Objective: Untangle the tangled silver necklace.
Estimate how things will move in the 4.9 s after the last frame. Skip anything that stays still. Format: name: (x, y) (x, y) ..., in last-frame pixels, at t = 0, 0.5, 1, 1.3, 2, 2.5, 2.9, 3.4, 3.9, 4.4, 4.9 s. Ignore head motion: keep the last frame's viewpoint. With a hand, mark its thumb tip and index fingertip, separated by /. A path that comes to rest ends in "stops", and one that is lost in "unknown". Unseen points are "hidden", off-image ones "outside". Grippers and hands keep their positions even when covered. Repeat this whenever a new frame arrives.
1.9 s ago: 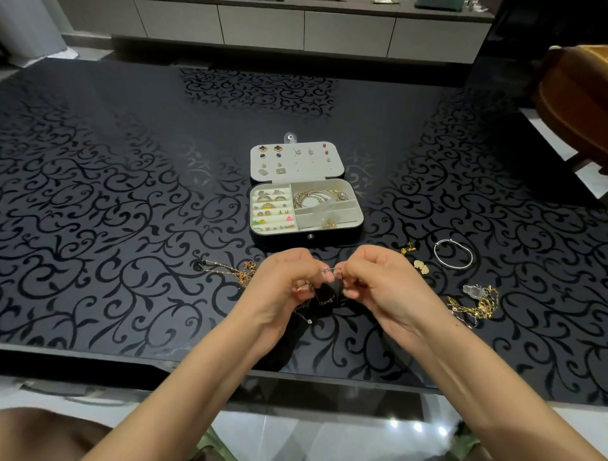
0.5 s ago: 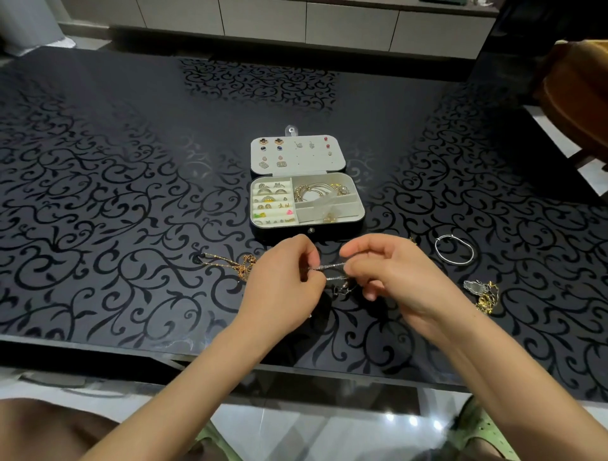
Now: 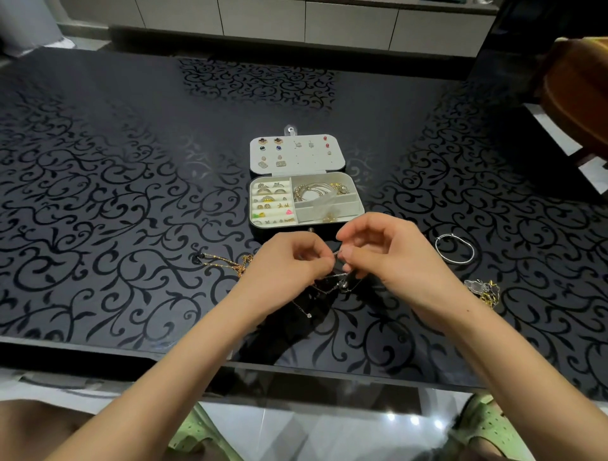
tangled silver necklace: (334, 278) (330, 276) (316, 272) (324, 271) (335, 283) (328, 272) (326, 274) (332, 275) (323, 276) (331, 275) (346, 274)
left hand: (338, 263)/(336, 264) (318, 235)/(323, 246) (304, 222)/(305, 237) (303, 222)/(306, 236) (312, 226)/(315, 242) (308, 230)/(309, 243) (316, 246)/(320, 258) (329, 262)/(319, 263) (342, 288)/(335, 284) (355, 266)/(353, 270) (345, 267)/(346, 270)
right hand: (340, 250)/(333, 238) (330, 260)/(324, 250) (319, 273)/(318, 266) (329, 272)/(331, 276) (342, 264)/(341, 271) (350, 289)/(351, 296) (344, 272)/(342, 281) (345, 278)/(341, 279) (349, 279)/(347, 282) (349, 276)/(348, 281) (348, 271)/(346, 272)

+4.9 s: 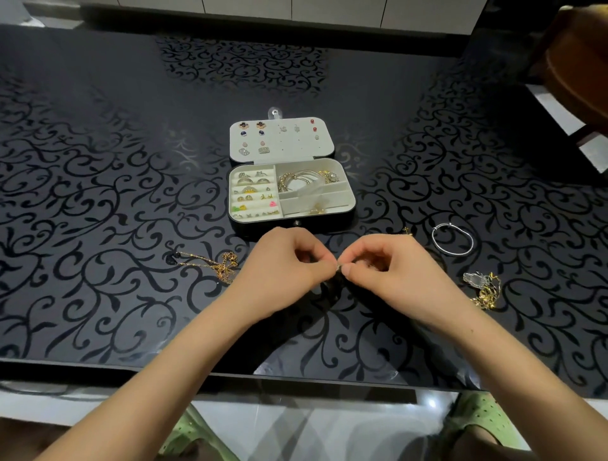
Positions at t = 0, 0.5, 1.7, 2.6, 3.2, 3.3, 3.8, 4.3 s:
left hand: (335, 264)/(336, 268) (340, 258)/(340, 266) (324, 239)/(314, 242) (332, 230)/(336, 262) (331, 210)/(336, 268) (327, 211)/(332, 263) (338, 222)/(346, 262) (336, 216)/(353, 271)
right hand: (339, 268)/(337, 270) (341, 261)/(335, 269) (377, 253)/(381, 251) (352, 247)/(343, 260) (348, 269)/(350, 283) (357, 266)/(359, 280) (370, 256)/(376, 270) (362, 250)/(364, 268)

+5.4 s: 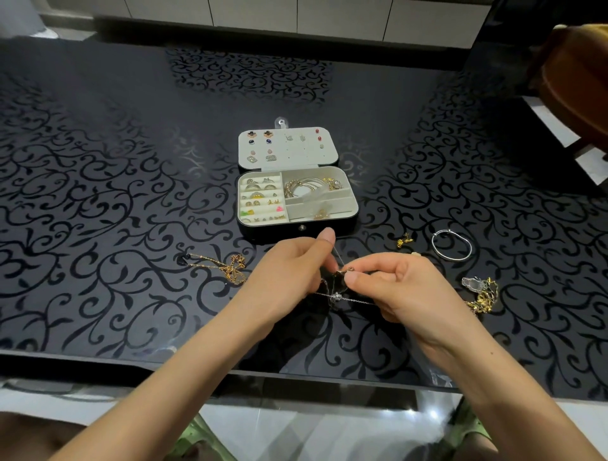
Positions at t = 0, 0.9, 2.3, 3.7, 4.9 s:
tangled silver necklace: (337, 280) (335, 284) (340, 277) (349, 250) (317, 277)
left hand: (332, 228)/(336, 273) (326, 227)/(328, 276) (328, 234)/(338, 295) (306, 210)/(343, 233) (301, 222)/(284, 273)
right hand: (342, 275)/(338, 277) (357, 261)/(357, 283) (363, 269)/(369, 269) (426, 207)/(415, 219) (354, 306)/(394, 330)

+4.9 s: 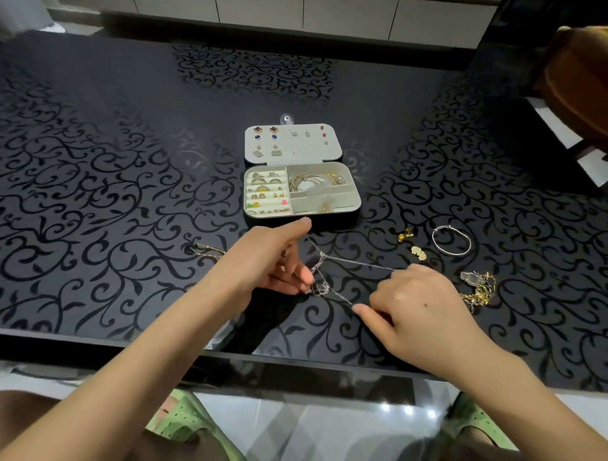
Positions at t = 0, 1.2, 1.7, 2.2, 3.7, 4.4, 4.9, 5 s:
tangled silver necklace: (323, 272) (307, 262) (312, 258) (316, 271) (334, 278) (326, 269) (341, 279) (343, 279)
left hand: (309, 219)/(292, 266) (318, 208)/(282, 243) (327, 210)/(284, 241) (330, 213)/(286, 250) (324, 241)/(336, 283) (299, 229)/(331, 279) (322, 238)/(352, 302) (323, 236)/(356, 303)
right hand: (358, 301)/(395, 324) (304, 271)/(311, 263) (306, 270)/(305, 266) (315, 263)/(312, 272) (350, 261)/(356, 259) (367, 260)/(361, 276) (385, 248)/(389, 268) (389, 243)/(393, 263)

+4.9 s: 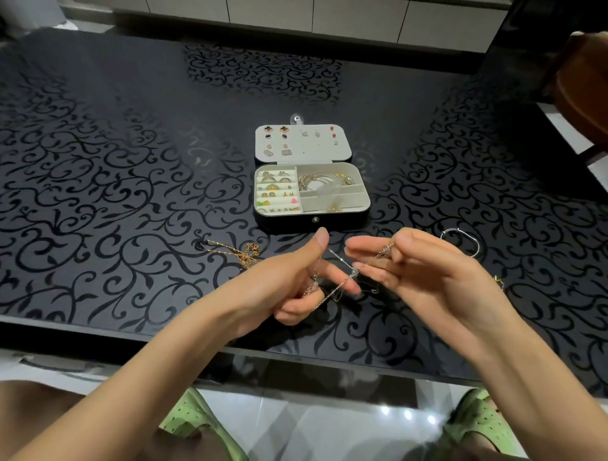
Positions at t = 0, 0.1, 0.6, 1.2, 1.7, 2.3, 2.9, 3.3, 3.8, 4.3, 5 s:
tangled silver necklace: (350, 273) (352, 272) (351, 278) (350, 292) (335, 293) (326, 288) (335, 294) (335, 295) (327, 286) (328, 277) (332, 279)
left hand: (331, 232)/(359, 296) (332, 229)/(362, 297) (333, 233)/(346, 270) (348, 252)/(351, 260) (350, 251)/(349, 275) (337, 244)/(350, 279) (324, 236)/(338, 247) (334, 243)/(341, 251) (295, 246)/(316, 256) (285, 245)/(305, 247) (327, 256)/(334, 243)
right hand: (395, 242)/(399, 262) (399, 237)/(402, 256) (388, 285)/(406, 313) (387, 329)/(415, 330) (338, 286)/(336, 305) (329, 278)/(330, 287) (372, 313)/(374, 322) (342, 272)/(338, 268) (332, 278)/(332, 286) (333, 274)/(334, 286) (328, 270)/(331, 282)

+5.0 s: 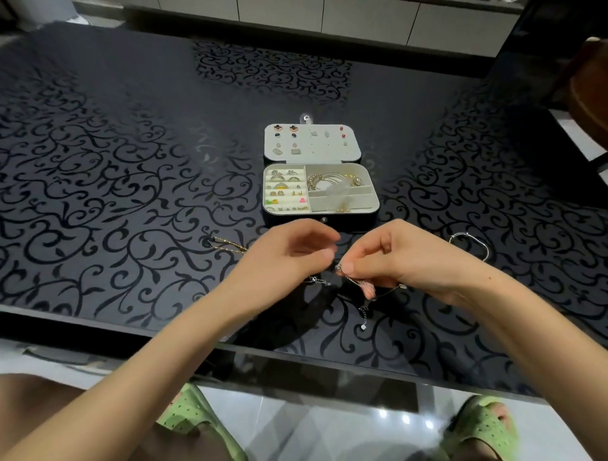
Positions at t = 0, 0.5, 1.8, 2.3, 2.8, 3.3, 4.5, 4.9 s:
tangled silver necklace: (342, 280) (358, 284) (357, 289) (351, 284) stops
left hand: (338, 257)/(344, 244) (349, 276)/(353, 276) (353, 273)/(360, 275) (342, 272)/(354, 274) (344, 273)/(354, 277) (340, 262)/(352, 270) (342, 270)/(344, 276) (342, 265)/(345, 274)
right hand: (338, 271)/(340, 283) (354, 265)/(350, 282) (361, 267)/(366, 274) (343, 260)/(345, 273) (352, 273)/(350, 282) (353, 281)/(351, 288) (339, 269)/(342, 279) (348, 274)/(343, 278)

